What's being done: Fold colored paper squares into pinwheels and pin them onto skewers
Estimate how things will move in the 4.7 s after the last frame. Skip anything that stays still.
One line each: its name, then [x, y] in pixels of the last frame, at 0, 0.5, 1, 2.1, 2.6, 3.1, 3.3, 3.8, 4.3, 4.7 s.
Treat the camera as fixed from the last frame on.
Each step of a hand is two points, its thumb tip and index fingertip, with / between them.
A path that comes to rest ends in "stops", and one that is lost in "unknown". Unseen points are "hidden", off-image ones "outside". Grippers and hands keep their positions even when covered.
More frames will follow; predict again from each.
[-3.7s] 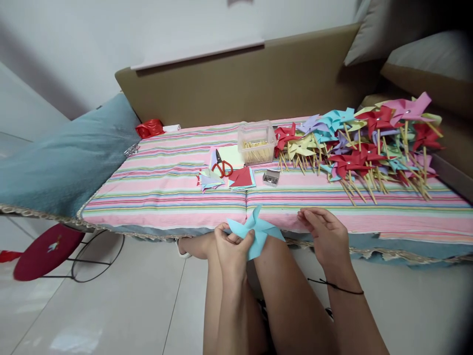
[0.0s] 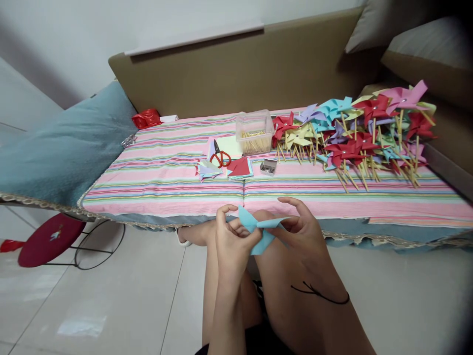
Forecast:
light blue paper pinwheel: [259, 229] [261, 229] [262, 220] [220, 205] [223, 203] [226, 200] [234, 193] [253, 233] [255, 242] [258, 248]
wooden skewer: hidden hidden hidden hidden hidden [255, 119] [261, 154] [265, 223] [259, 230] [260, 237]
left hand: [262, 227]/[238, 213] [263, 226]/[238, 213] [264, 221]/[240, 209] [220, 200]/[212, 204] unknown
right hand: [268, 227]/[278, 201] [266, 228]/[277, 202] [268, 221]/[279, 194] [249, 130]/[250, 131] unknown

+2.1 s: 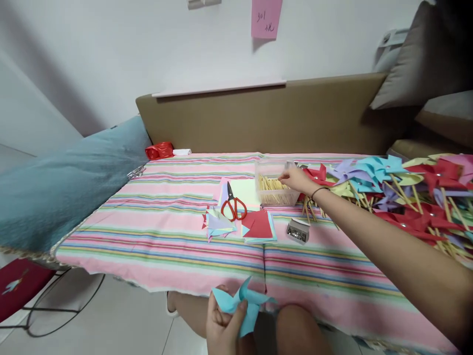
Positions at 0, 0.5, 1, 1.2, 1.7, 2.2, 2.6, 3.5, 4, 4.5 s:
light blue paper pinwheel: [243, 304] [252, 314] [265, 328] outside outside hidden hidden hidden hidden hidden
wooden skewer: hidden hidden [298, 180] [339, 265] hidden hidden hidden hidden hidden hidden

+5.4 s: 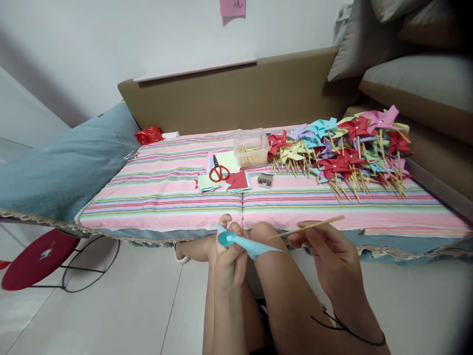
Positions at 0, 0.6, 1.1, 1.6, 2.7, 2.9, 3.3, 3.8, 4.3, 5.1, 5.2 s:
light blue paper pinwheel: [244, 243] [256, 242] [254, 248] [255, 256] [259, 258] [259, 258] [259, 259] [259, 258] [260, 258] [260, 262] [259, 267]
wooden skewer: [305, 228] [282, 231] [260, 238] [259, 245] [261, 244] [261, 246] [261, 245] [260, 245] [261, 245] [260, 250] [259, 255]
left hand: [240, 242]/[228, 220] [255, 239]/[239, 219] [248, 245]/[232, 225] [241, 247]/[229, 228] [243, 240]/[232, 227] [245, 245]/[232, 227] [249, 247]/[234, 226] [249, 247]/[234, 226] [252, 244]/[235, 228] [251, 246]/[231, 230] [238, 242]/[231, 230]
right hand: [308, 230]/[301, 227] [281, 240]/[273, 230] [281, 250]/[270, 250] [281, 256]/[266, 254] [277, 256]/[266, 251] [278, 257]/[269, 249] [281, 256]/[270, 246] [281, 253]/[267, 247] [281, 253]/[268, 248] [282, 260]/[266, 254] [285, 262]/[270, 258]

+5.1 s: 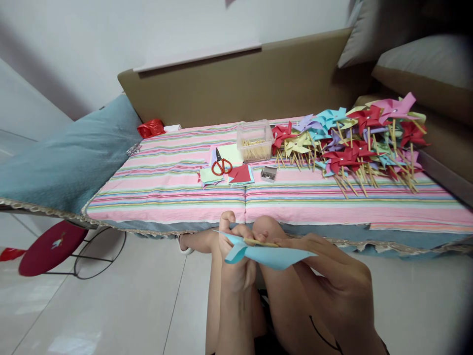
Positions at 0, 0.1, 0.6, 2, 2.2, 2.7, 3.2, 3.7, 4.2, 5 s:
light blue paper pinwheel: [263, 255] [263, 260] [263, 273] [249, 203] [256, 194] [367, 116] [352, 108] stops
wooden skewer: [265, 244] [263, 248] [264, 258] [279, 229] [284, 223] [374, 143] [356, 127] stops
left hand: [254, 239]/[234, 223] [241, 235]/[233, 223] [232, 249]/[232, 225] [253, 198]/[230, 197] [263, 191]/[236, 189] [274, 215]/[262, 205] [269, 219]/[267, 214] [272, 224]/[272, 216] [273, 227]/[271, 217] [236, 191]/[238, 187]
right hand: [286, 253]/[269, 247] [289, 255]/[273, 251] [292, 263]/[275, 256] [293, 239]/[288, 245] [295, 234]/[290, 238] [372, 153]/[369, 161] [356, 133]/[357, 141] [270, 185]/[265, 186] [241, 184]/[238, 181] [248, 173]/[244, 175]

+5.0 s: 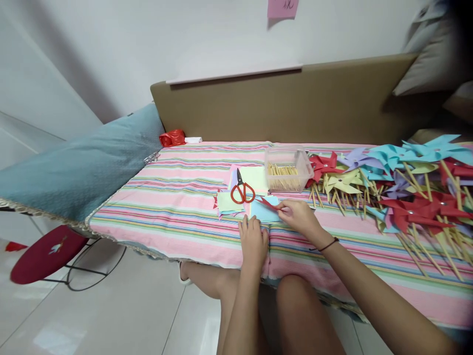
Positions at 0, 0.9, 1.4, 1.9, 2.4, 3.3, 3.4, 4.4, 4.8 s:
red paper square: [271, 205] [333, 307] [372, 341] [373, 342] [367, 343] [355, 337] [355, 336] [319, 325] [313, 310]
left hand: [263, 230]/[265, 224] [333, 312]/[308, 287] outside/[318, 314] outside/[303, 310] outside/[305, 304] outside/[303, 309] outside/[307, 313] [323, 351]/[274, 291] [317, 333]/[267, 286]
right hand: [281, 210]/[275, 211] [385, 322]/[359, 270] outside/[403, 299] outside/[380, 313] outside/[361, 314] outside/[359, 304] outside/[354, 305] outside/[361, 290] [358, 351]/[349, 297]

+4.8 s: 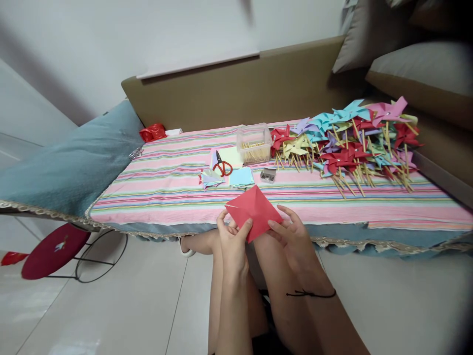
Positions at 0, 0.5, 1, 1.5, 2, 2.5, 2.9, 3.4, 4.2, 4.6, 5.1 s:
red paper square: [253, 212] [254, 217] [254, 219] [243, 216] [249, 216] [255, 215] [263, 218] [262, 229] [268, 248] [267, 251] [271, 249]
left hand: [252, 217]/[230, 210] [255, 217]/[234, 213] [255, 218]/[237, 213] [243, 215]/[234, 208] [247, 216]/[241, 208] [255, 218]/[250, 212] [258, 220]/[256, 215] [261, 227]/[251, 219] [249, 222]/[247, 216] [259, 231]/[259, 227] [264, 237]/[262, 231]
right hand: [272, 220]/[279, 207] [271, 223]/[276, 207] [271, 224]/[277, 206] [270, 232]/[265, 228] [266, 235]/[261, 226] [268, 223]/[268, 228] [271, 220]/[276, 223] [267, 229]/[273, 230] [272, 239]/[274, 215] [267, 245]/[270, 217] [270, 241]/[273, 215]

